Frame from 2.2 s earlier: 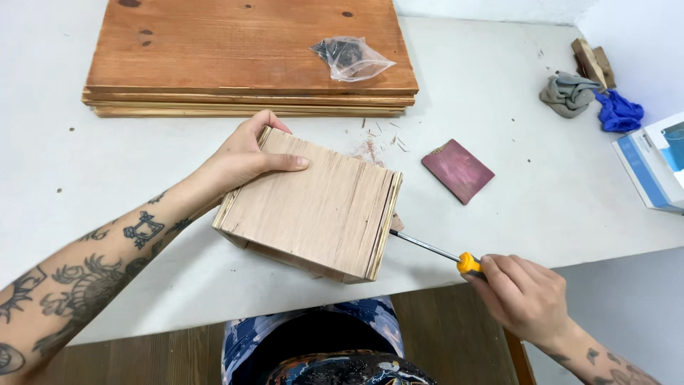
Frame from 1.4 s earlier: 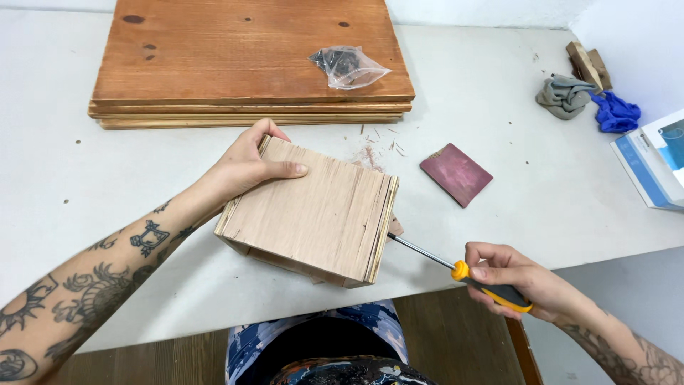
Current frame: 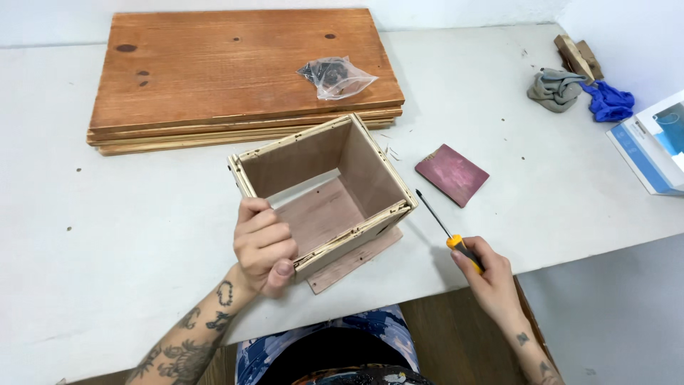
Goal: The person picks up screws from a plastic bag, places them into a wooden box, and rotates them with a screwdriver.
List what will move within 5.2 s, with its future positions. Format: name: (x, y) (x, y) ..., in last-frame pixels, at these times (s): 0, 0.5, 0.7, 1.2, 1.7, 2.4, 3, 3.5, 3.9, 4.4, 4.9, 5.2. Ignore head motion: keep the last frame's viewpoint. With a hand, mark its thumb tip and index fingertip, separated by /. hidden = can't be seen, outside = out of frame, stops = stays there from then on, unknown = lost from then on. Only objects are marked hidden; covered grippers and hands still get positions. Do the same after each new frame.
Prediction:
open plywood box frame: (321, 195) (320, 204) (322, 203) (326, 208) (333, 212) (331, 208) (349, 211) (347, 211) (346, 210) (344, 201) (341, 197) (344, 218)
yellow and black screwdriver: (453, 240) (431, 212) (433, 211) (439, 223) (451, 234) (446, 235) (441, 239) (447, 237) (445, 256) stops
left hand: (283, 259)/(284, 260) (311, 269)/(303, 269) (310, 269)/(306, 270) (318, 268)/(308, 273) (321, 271)/(310, 273) (321, 262)/(309, 270) (339, 269)/(319, 269) (338, 277)/(317, 271) (306, 265)/(304, 248) (257, 204)/(275, 196) (255, 201)/(274, 192) (264, 209)/(273, 199)
right hand: (456, 255)/(457, 256) (447, 229)/(459, 222) (448, 229)/(459, 221) (445, 229)/(457, 219) (448, 230)/(458, 226) (447, 228)/(457, 224) (446, 229)/(456, 225) (440, 228)/(454, 224) (442, 228)/(468, 213) (408, 230)/(422, 203) (365, 262)/(404, 216) (371, 309)/(406, 244)

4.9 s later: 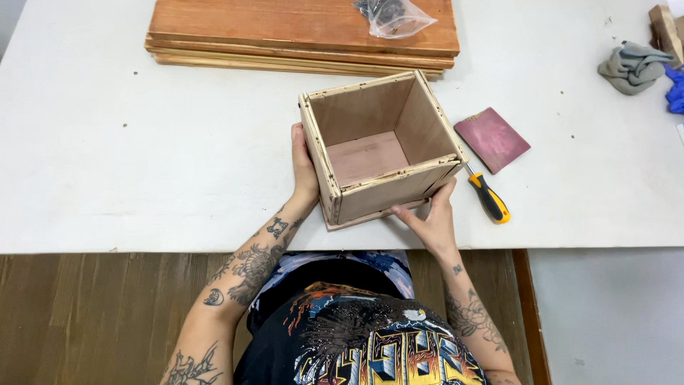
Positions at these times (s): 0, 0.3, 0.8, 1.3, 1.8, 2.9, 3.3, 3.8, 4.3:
open plywood box frame: (381, 145) (379, 168) (378, 176) (377, 182) (387, 181) (299, 77) (301, 91) (302, 97) (294, 86)
square plywood panel: (371, 169) (367, 176) (367, 188) (368, 197) (370, 195) (402, 225) (471, 193) (431, 147) (439, 143)
left hand: (297, 135)/(316, 130) (303, 146)/(312, 140) (298, 150)/(303, 145) (303, 166)/(303, 145) (355, 217)/(336, 219) (211, 93)/(229, 97) (220, 106)/(241, 116) (221, 111)/(240, 121) (225, 115)/(242, 129)
right hand: (392, 212)/(439, 177) (389, 256)/(436, 202) (383, 246)/(427, 217) (381, 252)/(421, 231) (380, 255)/(425, 221) (391, 266)/(375, 250) (514, 202)/(527, 195) (470, 164)/(484, 152) (435, 164)/(487, 162)

